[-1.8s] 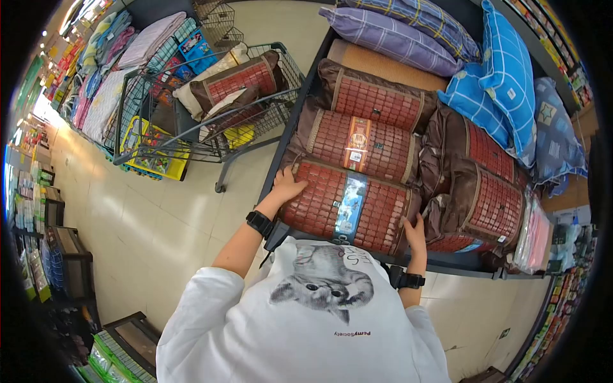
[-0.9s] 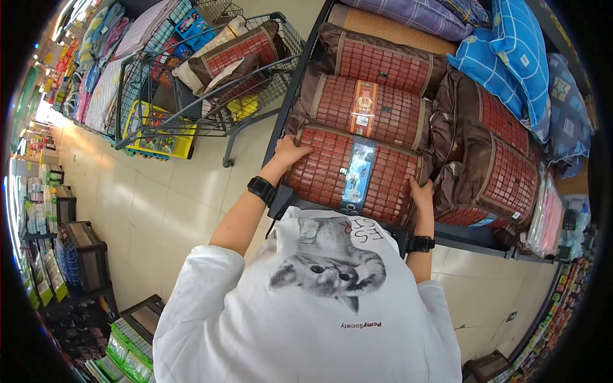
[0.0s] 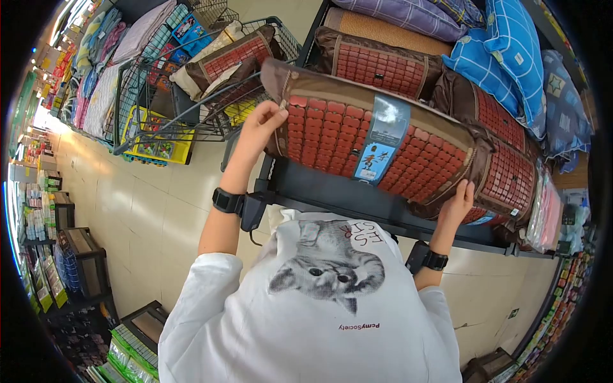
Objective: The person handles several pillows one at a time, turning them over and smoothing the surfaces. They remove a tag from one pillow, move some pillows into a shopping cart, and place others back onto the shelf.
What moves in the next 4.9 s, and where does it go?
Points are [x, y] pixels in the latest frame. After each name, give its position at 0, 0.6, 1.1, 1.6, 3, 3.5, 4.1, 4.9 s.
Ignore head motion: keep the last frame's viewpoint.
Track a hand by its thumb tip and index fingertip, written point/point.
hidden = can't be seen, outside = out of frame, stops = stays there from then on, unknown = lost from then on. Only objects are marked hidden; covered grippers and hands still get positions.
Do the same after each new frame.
bamboo tile pillow with blue label: [374, 138] [353, 154] [358, 149] [354, 156] [372, 130] [363, 139] [371, 134] [367, 130]
left hand: [288, 117]/[281, 123] [276, 157]/[268, 144] [345, 124]/[342, 108] [346, 133]/[341, 127] [362, 109]/[362, 97] [343, 137]/[346, 110] [351, 113]/[350, 93] [354, 108]/[352, 91]
right hand: [463, 181]/[460, 180] [438, 197]/[443, 195] [377, 132]/[382, 113] [377, 139]/[383, 121] [378, 126]/[385, 110] [384, 168]/[399, 145] [395, 146]/[407, 131] [396, 143]/[405, 126]

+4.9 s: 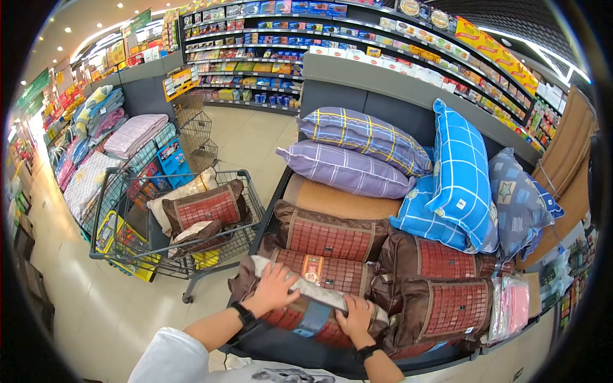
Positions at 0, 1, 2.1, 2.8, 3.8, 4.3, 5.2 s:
bamboo tile pillow with blue label: [310, 305] [301, 318] [304, 312] [306, 316] [308, 320] [298, 334] [307, 323]
left hand: [299, 290]/[297, 276] [280, 326]/[284, 310] [280, 302]/[279, 285] [281, 305]/[282, 287] [280, 307]/[281, 291] [266, 338]/[274, 325] [232, 326]/[224, 306]
right hand: [337, 311]/[346, 297] [323, 344]/[337, 327] [302, 322]/[310, 305] [323, 327]/[329, 310] [328, 328]/[334, 313] [332, 355]/[336, 339] [378, 346]/[398, 334]

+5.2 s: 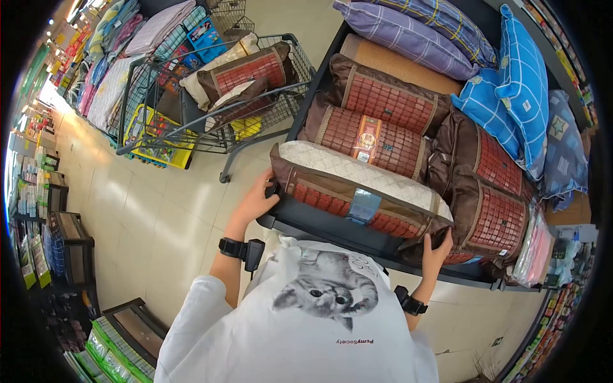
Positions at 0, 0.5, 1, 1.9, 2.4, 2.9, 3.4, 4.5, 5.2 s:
bamboo tile pillow with blue label: [362, 191] [369, 181] [366, 125] [367, 129] [351, 127] [270, 106] [223, 74] stops
left hand: [278, 193]/[270, 168] [287, 164]/[278, 168] [285, 96]/[272, 72] [284, 129]/[281, 132] [246, 118]/[255, 122] [107, 192]/[102, 167] [161, 152]/[156, 146] unknown
right hand: [429, 234]/[451, 226] [448, 216]/[452, 217] [464, 127]/[474, 118] [414, 185]/[436, 177] [405, 190]/[416, 179] [409, 146]/[412, 136] [324, 121]/[336, 95] [402, 207]/[402, 202] [402, 203]/[401, 199]

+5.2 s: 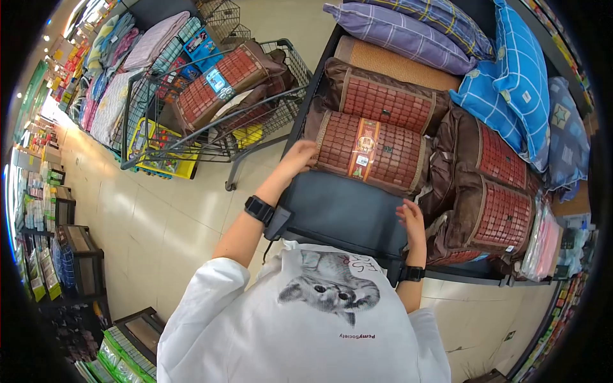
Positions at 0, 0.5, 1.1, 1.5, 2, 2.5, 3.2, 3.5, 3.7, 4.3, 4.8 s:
bamboo tile pillow with orange label: [365, 150] [365, 150] [370, 108] [364, 75] [346, 139] [337, 133] [367, 179] [360, 204] [382, 192] [350, 132] [340, 128]
left hand: [317, 149]/[318, 144] [304, 165]/[303, 169] [301, 158]/[303, 162] [294, 165]/[298, 167] [294, 164]/[297, 169] [286, 177]/[290, 175] [285, 179]/[275, 180] [315, 190]/[316, 153] [325, 207]/[339, 166] [324, 211]/[337, 172] [324, 204]/[338, 165]
right hand: [404, 205]/[403, 200] [410, 194]/[403, 195] [415, 193]/[410, 196] [434, 191]/[434, 201] [432, 216]/[431, 224] [433, 225]/[434, 231] [371, 207]/[383, 182] [367, 209]/[382, 180] [365, 214]/[380, 185] [383, 131]/[387, 124] [378, 121]/[369, 127]

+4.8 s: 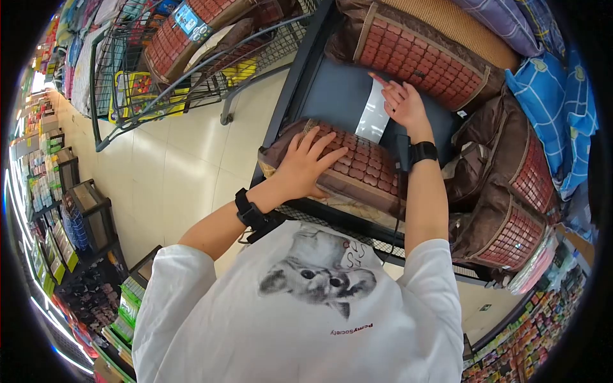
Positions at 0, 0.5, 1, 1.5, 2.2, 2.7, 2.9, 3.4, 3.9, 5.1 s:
bamboo tile pillow with orange label: [351, 167] [354, 182] [352, 189] [354, 191] [353, 191] [357, 192] [355, 192] [357, 197] stops
left hand: [322, 194]/[345, 150] [323, 194]/[345, 155] [320, 199]/[342, 162] [320, 200]/[341, 164] [319, 202]/[339, 166] [318, 203]/[339, 167] [318, 203]/[340, 168] [332, 206]/[355, 191] [336, 202]/[353, 187] [337, 198]/[348, 188]
right hand: [407, 80]/[394, 83] [382, 178]/[381, 167] [372, 199]/[374, 195] [371, 210]/[376, 199] [363, 224]/[370, 210] [374, 220]/[380, 204] [364, 226]/[369, 210] [367, 221]/[374, 207] [360, 216]/[361, 202] [363, 211]/[362, 203]

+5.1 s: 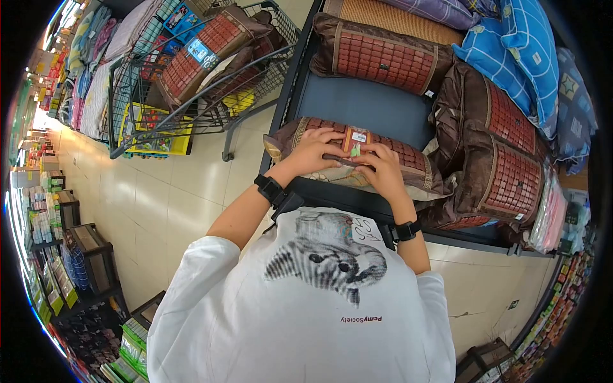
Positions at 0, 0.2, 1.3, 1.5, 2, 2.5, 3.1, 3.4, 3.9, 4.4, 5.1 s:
bamboo tile pillow with orange label: [355, 156] [355, 156] [350, 177] [350, 176] [352, 174] [359, 167] [370, 169] [378, 167] [352, 177] [353, 175] [356, 169]
left hand: [336, 168]/[344, 156] [337, 168]/[345, 156] [288, 151]/[283, 144] [301, 155]/[290, 141] [310, 145]/[286, 134] [298, 131]/[292, 133] [290, 129]/[299, 138] [286, 119]/[293, 122] [273, 129]/[275, 123] [335, 145]/[339, 130] [333, 147]/[339, 133]

